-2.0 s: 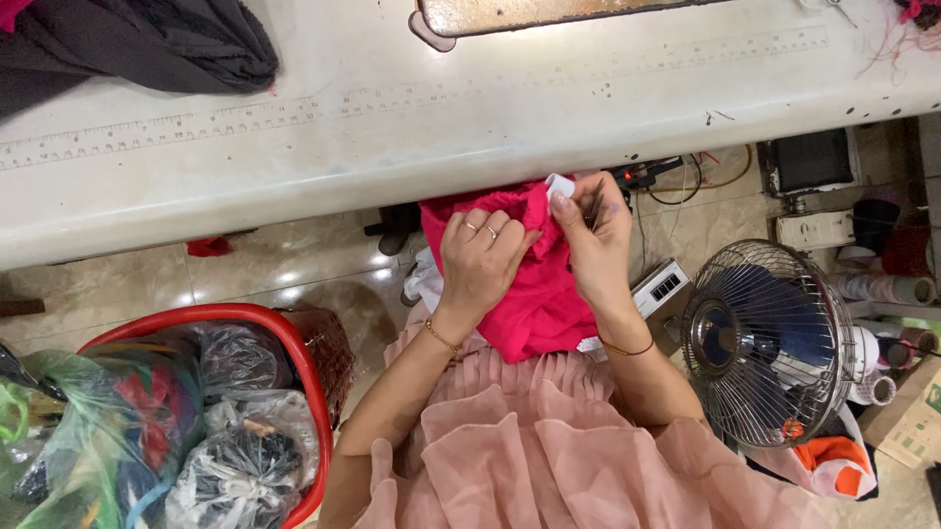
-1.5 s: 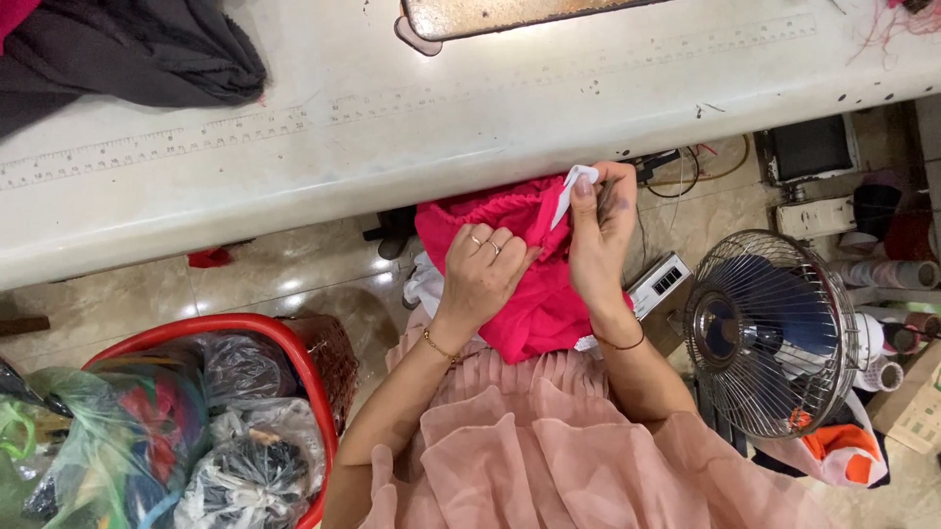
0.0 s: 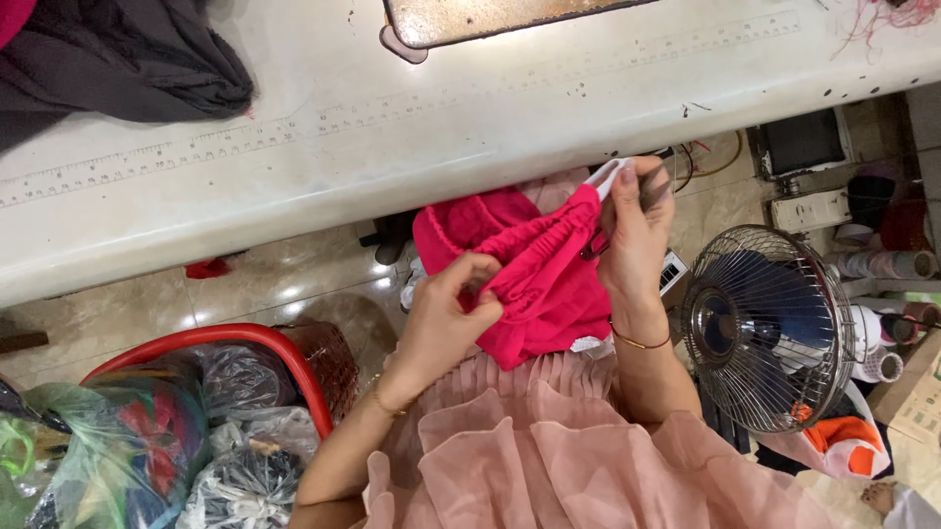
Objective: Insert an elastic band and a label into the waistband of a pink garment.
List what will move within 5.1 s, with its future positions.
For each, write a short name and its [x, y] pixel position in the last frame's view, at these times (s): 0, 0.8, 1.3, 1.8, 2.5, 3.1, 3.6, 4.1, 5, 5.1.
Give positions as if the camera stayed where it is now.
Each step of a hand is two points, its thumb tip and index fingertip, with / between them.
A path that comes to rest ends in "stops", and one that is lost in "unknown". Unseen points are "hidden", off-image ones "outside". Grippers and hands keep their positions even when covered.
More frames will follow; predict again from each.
bright pink garment: [537, 279] [530, 296] [534, 299] [533, 292] [532, 287] [538, 273] [517, 260] [514, 262] [529, 262] [530, 262]
white elastic band: [604, 176] [541, 201] [557, 202] [555, 194] [526, 154] hidden hidden hidden [453, 246] [454, 248]
metal thread snips: [606, 232] [585, 227] [579, 239] [578, 235] [581, 242] [631, 232] [632, 190] [588, 191] [568, 226] [575, 225]
left hand: [491, 291]/[492, 265] [519, 231]/[504, 227] [526, 243]/[511, 241] [525, 232]/[513, 223] [516, 220]/[507, 207] [500, 227]/[512, 201] [417, 255]/[402, 248] [422, 246]/[419, 239] [455, 235]/[445, 245] [456, 237]/[446, 247]
right hand: [623, 169]/[616, 179] [553, 204]/[552, 205] [584, 185]/[570, 193] [579, 187]/[566, 193] [541, 243]/[559, 212] [579, 245]/[583, 228] [593, 204]/[599, 182] [551, 197]/[551, 171] [555, 227]/[544, 205] [561, 224]/[550, 204]

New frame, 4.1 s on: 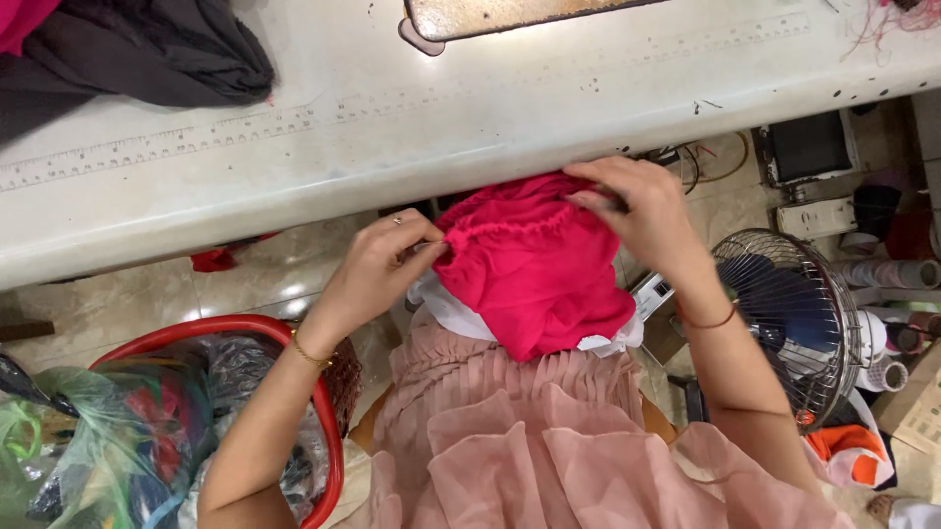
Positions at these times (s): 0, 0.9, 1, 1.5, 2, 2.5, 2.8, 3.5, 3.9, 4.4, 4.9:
bright pink garment: [531, 267] [545, 268] [546, 268] [550, 279] [548, 280] [541, 273] [535, 274] [533, 284] [534, 269] [527, 259] [528, 270]
white elastic band: hidden [470, 249] [471, 250] [501, 243] [500, 233] [464, 234] [441, 230] hidden hidden hidden [473, 253]
metal thread snips: [607, 200] [586, 234] [593, 233] [560, 249] [558, 251] [572, 235] [573, 233] [560, 256] [581, 247] [618, 234] [584, 267]
left hand: [441, 248]/[438, 240] [473, 238]/[462, 248] [474, 240]/[463, 250] [506, 233]/[504, 229] [506, 238]/[509, 231] [454, 235]/[447, 247] [441, 234]/[443, 244] [503, 250]/[495, 238] [485, 263]/[470, 259] [467, 280]/[457, 272] [484, 252]/[489, 230]
right hand: [570, 204]/[571, 178] [572, 234]/[562, 212] [578, 231]/[569, 211] [539, 242]/[527, 213] [544, 244]/[532, 224] [550, 235]/[548, 219] [547, 237]/[544, 217] [538, 252]/[527, 206] [553, 250]/[550, 232] [583, 238]/[593, 221] [542, 259]/[538, 220]

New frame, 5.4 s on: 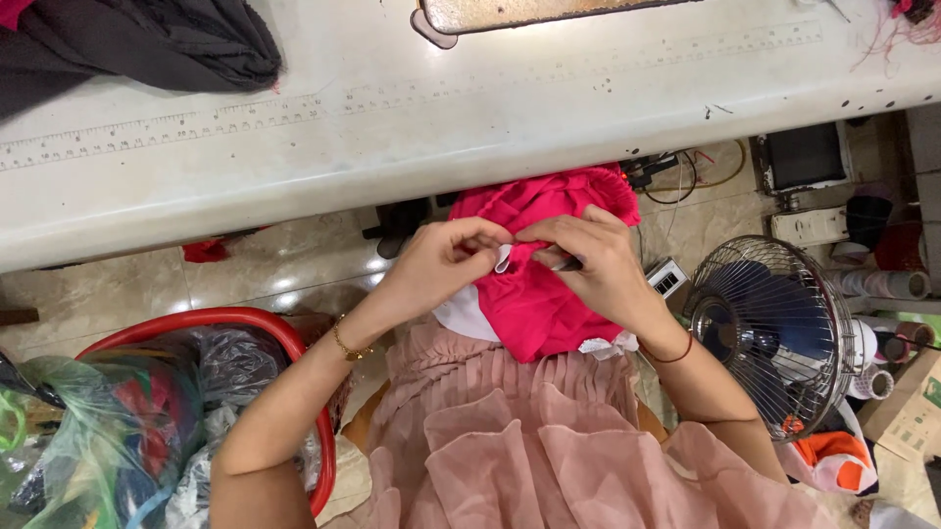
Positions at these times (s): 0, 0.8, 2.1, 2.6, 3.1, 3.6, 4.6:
bright pink garment: [538, 279] [532, 281] [553, 264] [559, 269] [544, 276] [532, 270] [542, 274]
white elastic band: [503, 257] [493, 233] [582, 252] [579, 236] [547, 240] [628, 200] [641, 280]
metal thread snips: [566, 263] [559, 260] [646, 272] [620, 240] [591, 233] [686, 232] [722, 309]
left hand: [496, 250]/[509, 240] [489, 239]/[490, 243] [533, 287]/[535, 272] [524, 253]/[533, 242] [512, 247]/[520, 245] [463, 240]/[452, 260] [542, 251]/[533, 232]
right hand: [537, 259]/[528, 236] [523, 257]/[523, 245] [609, 284]/[607, 259] [577, 243]/[592, 231] [555, 229]/[557, 233] [692, 171]/[685, 201] [652, 309]/[659, 294]

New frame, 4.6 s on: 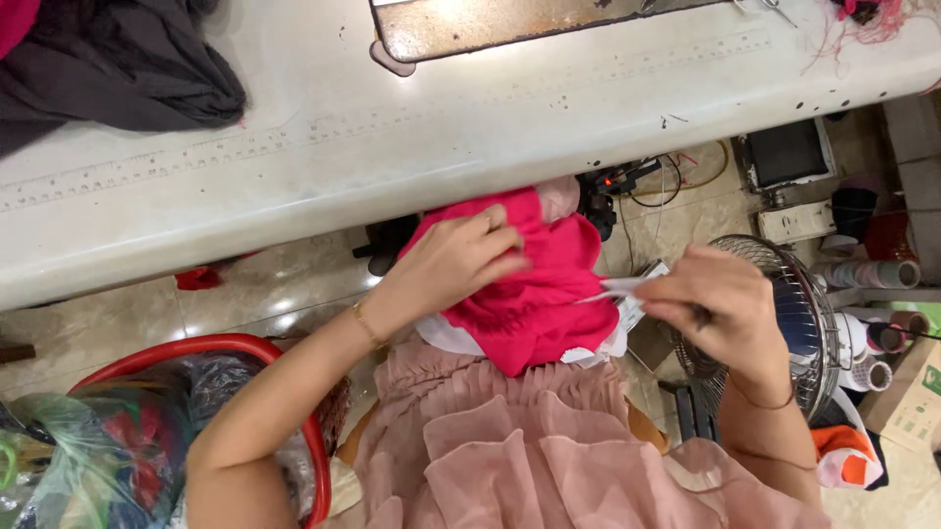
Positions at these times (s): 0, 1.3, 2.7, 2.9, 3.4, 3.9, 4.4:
white elastic band: [617, 288] [604, 206] [592, 263] [585, 261] [574, 256] [579, 252] [574, 248]
metal thread snips: [697, 313] [684, 231] [609, 269] [606, 269] [619, 265] [632, 260] [635, 272]
left hand: [521, 263]/[512, 245] [426, 293]/[425, 286] [529, 285]/[524, 254] [522, 284]/[521, 258] [538, 268]/[521, 224] [550, 252]/[541, 249] [553, 234]/[547, 232]
right hand: [630, 316]/[635, 301] [622, 210]/[625, 195] [579, 280]/[572, 264] [571, 275]/[566, 256] [581, 271]/[571, 244] [590, 249]/[589, 242] [595, 253]/[598, 254]

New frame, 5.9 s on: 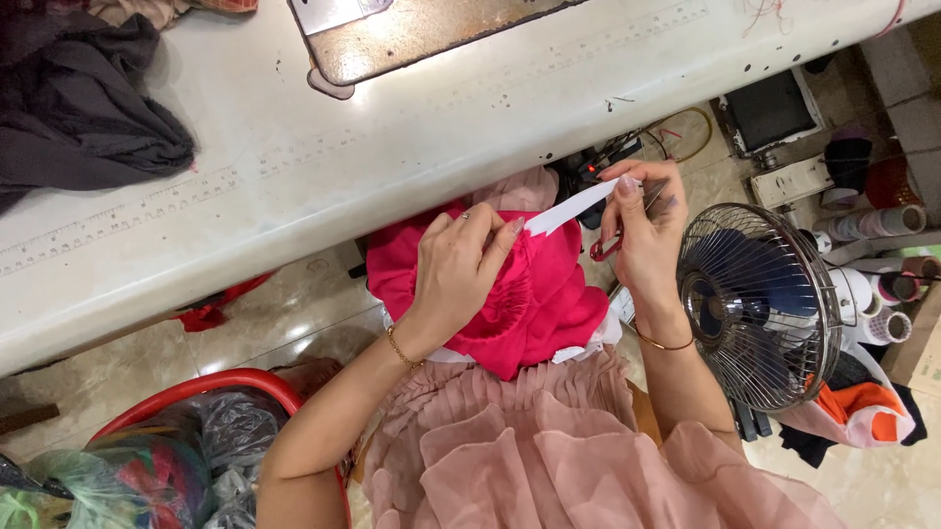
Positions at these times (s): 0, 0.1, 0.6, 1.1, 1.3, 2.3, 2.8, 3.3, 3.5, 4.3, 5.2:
bright pink garment: [515, 289] [515, 289] [511, 291] [508, 292] [506, 292] [475, 298] [501, 294] [501, 299] [505, 301] [507, 291] [489, 288]
white elastic band: [569, 207] [558, 207] [537, 243] [569, 238] [565, 241] [512, 230] [546, 225] [530, 238] [559, 248] [530, 214] [539, 203]
metal thread snips: [625, 223] [618, 217] [574, 244] [600, 267] [587, 271] [558, 238] [593, 239] [587, 248] [638, 230] [619, 253] [556, 278]
left hand: [514, 224]/[493, 240] [514, 221]/[494, 235] [519, 228]/[508, 228] [529, 244]/[497, 255] [525, 242]/[501, 251] [481, 252]/[468, 251] [485, 272]/[473, 271] [518, 265]/[514, 246] [515, 284]/[500, 288] [512, 222]/[516, 212] [500, 211]/[515, 203]
right hand: [620, 182]/[622, 182] [601, 190]/[605, 187] [540, 238]/[547, 227] [596, 217]/[589, 229] [583, 220]/[576, 234] [529, 229]/[531, 234] [604, 196]/[599, 209] [549, 240]/[553, 239] [626, 208]/[624, 214] [622, 205]/[609, 180] [568, 234]/[528, 275]

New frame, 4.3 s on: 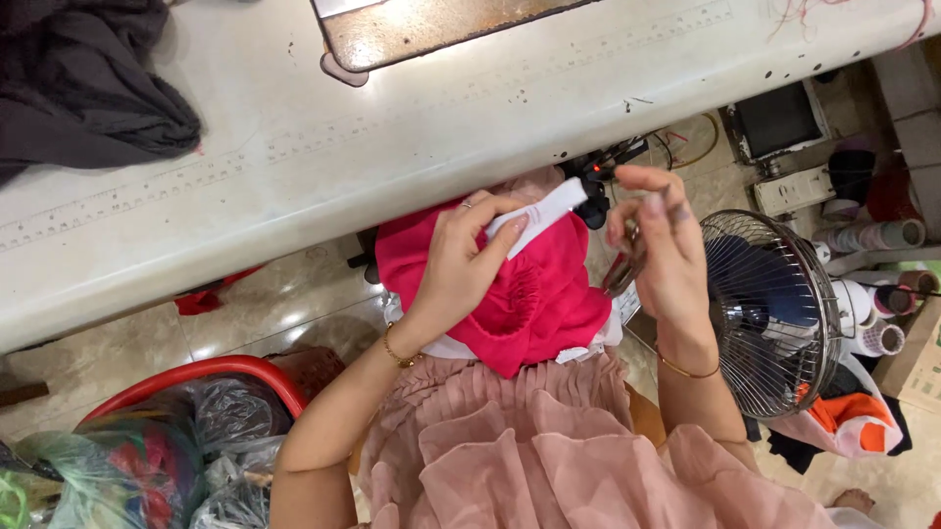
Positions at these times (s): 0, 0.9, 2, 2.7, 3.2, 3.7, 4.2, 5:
bright pink garment: [515, 291] [495, 287] stops
metal thread snips: [628, 257] [562, 279] [570, 276] [562, 248] [556, 244] [552, 242] [558, 244] [559, 248]
left hand: [522, 222]/[526, 212] [508, 210]/[523, 203] [504, 216]/[520, 215] [504, 221]/[517, 217] [506, 222]/[517, 218] [508, 224]/[519, 219] [513, 231]/[519, 226] [521, 239]/[525, 236]
right hand: [633, 209]/[620, 183] [576, 236]/[534, 276] [561, 268]/[567, 241] [538, 249]/[553, 234] [539, 250]/[553, 236] [537, 248]/[549, 232] [541, 248]/[543, 235] [541, 252]/[541, 238]

